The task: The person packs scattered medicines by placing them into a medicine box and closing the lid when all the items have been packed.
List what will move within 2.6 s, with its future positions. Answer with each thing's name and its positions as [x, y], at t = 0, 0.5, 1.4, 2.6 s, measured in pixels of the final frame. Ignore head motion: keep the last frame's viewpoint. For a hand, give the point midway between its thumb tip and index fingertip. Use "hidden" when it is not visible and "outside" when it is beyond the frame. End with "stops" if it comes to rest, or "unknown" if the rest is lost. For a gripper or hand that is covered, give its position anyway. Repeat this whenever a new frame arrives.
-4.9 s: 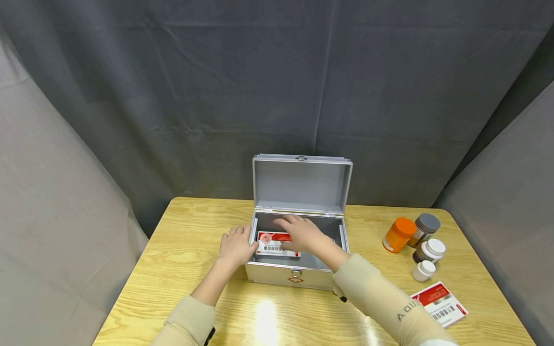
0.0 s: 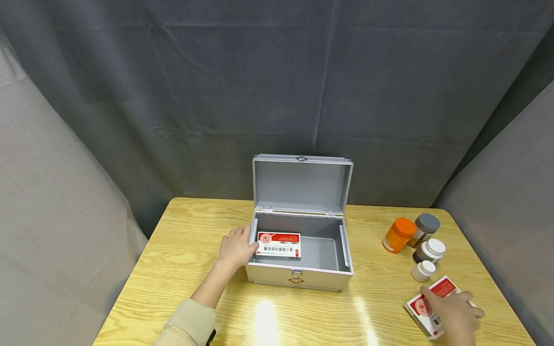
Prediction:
red and white medicine carton: [440, 308] [446, 297] [429, 261] hidden
right hand: [448, 290] [453, 278] [433, 241] unknown

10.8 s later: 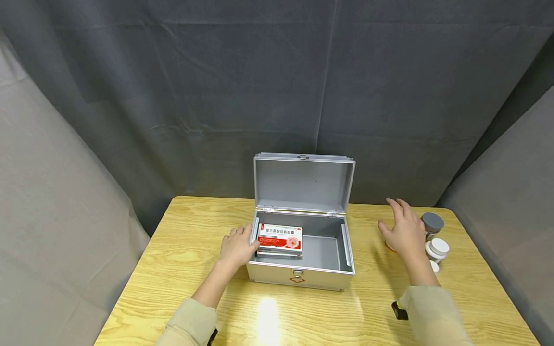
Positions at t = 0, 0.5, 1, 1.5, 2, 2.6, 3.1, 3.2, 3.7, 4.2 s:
orange pill bottle: [402, 234] [402, 234] [401, 234] [401, 234] [401, 234] [399, 235] [398, 224] [397, 222] [391, 212] hidden
right hand: [389, 209] [403, 218] [405, 221] [406, 220] [406, 222] [406, 220] [406, 212] [406, 209] [399, 200] unknown

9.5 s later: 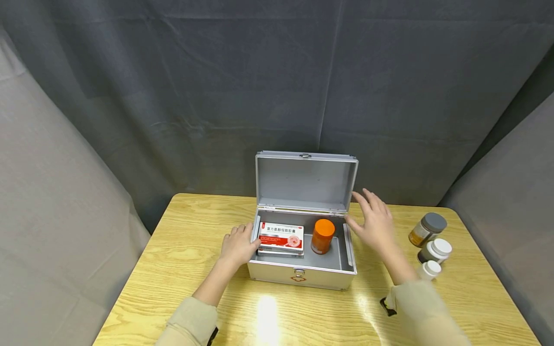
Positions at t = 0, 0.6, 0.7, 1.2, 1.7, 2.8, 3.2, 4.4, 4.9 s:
amber bottle with grey cap: [428, 230] [428, 230] [428, 230] [428, 230] [425, 230] [420, 230] [414, 231] [404, 230] [404, 219]
right hand: [356, 204] [397, 203] [403, 205] [422, 214] [429, 216] [424, 216] [419, 217] [412, 216] [412, 206]

